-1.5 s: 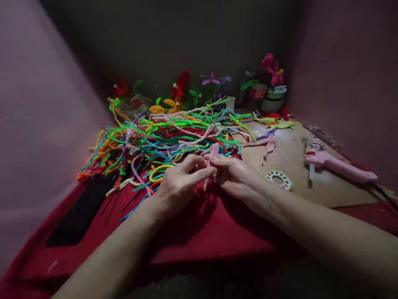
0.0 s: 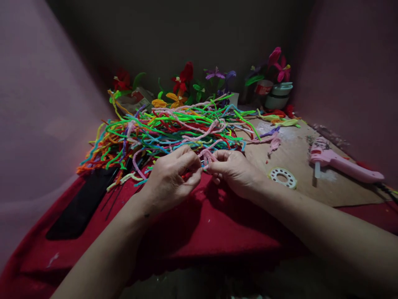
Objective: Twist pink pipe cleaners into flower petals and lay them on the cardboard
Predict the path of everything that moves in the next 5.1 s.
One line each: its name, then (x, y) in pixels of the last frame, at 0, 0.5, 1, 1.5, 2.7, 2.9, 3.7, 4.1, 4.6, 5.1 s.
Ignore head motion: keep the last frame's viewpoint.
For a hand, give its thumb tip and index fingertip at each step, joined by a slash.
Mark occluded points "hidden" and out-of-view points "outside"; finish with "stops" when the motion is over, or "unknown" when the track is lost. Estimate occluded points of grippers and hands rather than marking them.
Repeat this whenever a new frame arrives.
pink pipe cleaner petal: (206, 157) (204, 165) (209, 164) (210, 162) (212, 158) (215, 156) (214, 162) (202, 150) (206, 151) (207, 154)
left hand: (199, 170)/(199, 175) (199, 175)/(196, 178) (205, 171)/(207, 174) (201, 169)/(206, 168) (211, 171)/(207, 165) (212, 170)/(209, 168) (215, 170)/(211, 178) (199, 157)/(196, 165) (205, 165)/(202, 165) (208, 164)/(207, 160)
right hand: (205, 169)/(213, 168) (205, 176)/(207, 174) (208, 175)/(207, 174) (204, 170)/(207, 175) (208, 159)/(208, 163) (212, 160)/(212, 162) (213, 149)/(212, 160) (203, 169)/(208, 176) (210, 157)/(213, 160) (206, 163)/(209, 167)

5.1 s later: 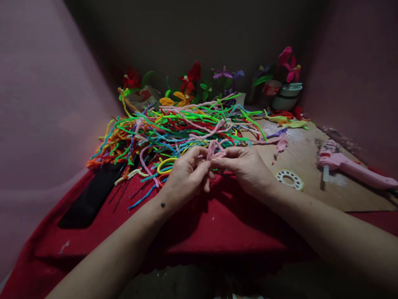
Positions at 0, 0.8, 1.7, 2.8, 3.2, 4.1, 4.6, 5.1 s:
pink pipe cleaner petal: (214, 152) (216, 165) (214, 153) (212, 162) (211, 158) (210, 162) (211, 162) (212, 157)
left hand: (214, 162)/(213, 159) (216, 166)/(211, 171) (213, 161)/(210, 163) (213, 156)/(208, 161) (211, 153)/(209, 160) (212, 155)/(209, 160) (214, 157)/(211, 165) (215, 154)/(214, 162)
right hand: (213, 161)/(216, 166) (215, 152)/(221, 163) (214, 157)/(220, 166) (215, 164)/(215, 171) (212, 161)/(212, 167) (206, 164)/(210, 172) (206, 165)/(212, 176) (209, 163)/(215, 174)

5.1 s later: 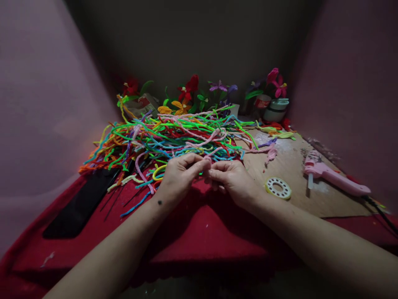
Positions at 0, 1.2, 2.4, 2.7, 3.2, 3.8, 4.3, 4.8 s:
pink pipe cleaner petal: (208, 164) (217, 164) (207, 175) (206, 177) (208, 177) (207, 168) (209, 167) (212, 169)
left hand: (210, 163)/(209, 169) (218, 180)/(213, 187) (208, 171)/(207, 174) (207, 168)/(205, 170) (209, 169)/(207, 175) (205, 168)/(201, 175) (207, 169)/(203, 176) (210, 174)/(208, 170)
right hand: (205, 171)/(210, 181) (208, 165)/(214, 171) (205, 183)/(210, 188) (202, 180)/(209, 186) (204, 183)/(212, 188) (210, 169)/(209, 176) (208, 167)/(211, 171) (208, 172)/(210, 178)

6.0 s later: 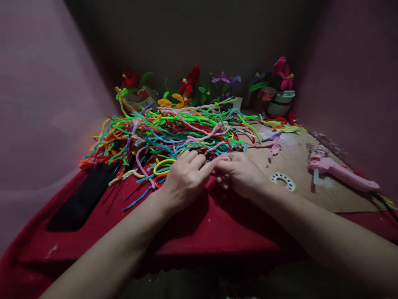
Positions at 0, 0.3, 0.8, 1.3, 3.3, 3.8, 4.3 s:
pink pipe cleaner petal: (219, 161) (217, 157) (215, 163) (212, 160) (268, 146) stops
long pink pipe cleaner: (188, 124) (188, 124) (188, 124) (188, 124) (188, 124) (188, 126) (196, 132)
left hand: (211, 170)/(208, 176) (204, 157)/(202, 154) (208, 164)/(212, 181) (214, 170)/(211, 179) (174, 136)/(176, 140) (181, 133)/(184, 134) (186, 129)/(185, 134)
right hand: (214, 167)/(216, 171) (214, 161)/(215, 165) (212, 164)/(210, 167) (215, 157)/(211, 165) unknown

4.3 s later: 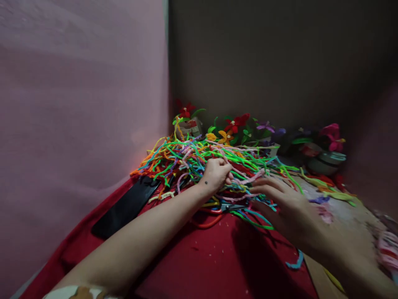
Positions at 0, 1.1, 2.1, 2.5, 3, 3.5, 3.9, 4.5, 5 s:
long pink pipe cleaner: (238, 171) (263, 182) (253, 201) (251, 199) (259, 186) (306, 182) (302, 180) (298, 182) (296, 189)
red-handled scissors: (218, 209) (218, 209) (218, 209) (218, 209) (218, 209) (217, 208) (217, 207) (217, 205) (216, 198)
left hand: (233, 169)/(233, 174) (236, 166)/(231, 169) (231, 173)/(238, 173) (232, 173)/(239, 174) (234, 172)/(235, 169) (256, 192)/(254, 190) (260, 199)/(258, 202) (226, 207)/(224, 211) (219, 206)/(218, 201)
right hand: (258, 210)/(251, 200) (275, 177)/(258, 172) (280, 183)/(272, 178) (284, 179)/(277, 169) (325, 171)/(302, 165) (268, 194)/(261, 196) (267, 197)/(265, 202) (277, 199)/(278, 200) (278, 199)/(279, 202)

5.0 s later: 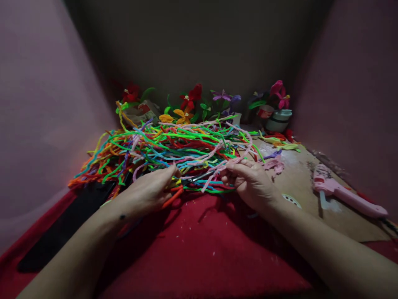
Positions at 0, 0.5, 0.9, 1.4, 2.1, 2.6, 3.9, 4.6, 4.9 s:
red-handled scissors: (183, 183) (188, 182) (193, 181) (194, 180) (194, 183) hidden (198, 187) stops
right hand: (228, 166)/(229, 169) (228, 166)/(229, 170) (233, 170)/(230, 172) (231, 169)/(229, 173) (230, 169)/(229, 172) (228, 166)/(228, 172) (228, 172)/(227, 175) (226, 173)/(225, 175) (224, 174)/(224, 176)

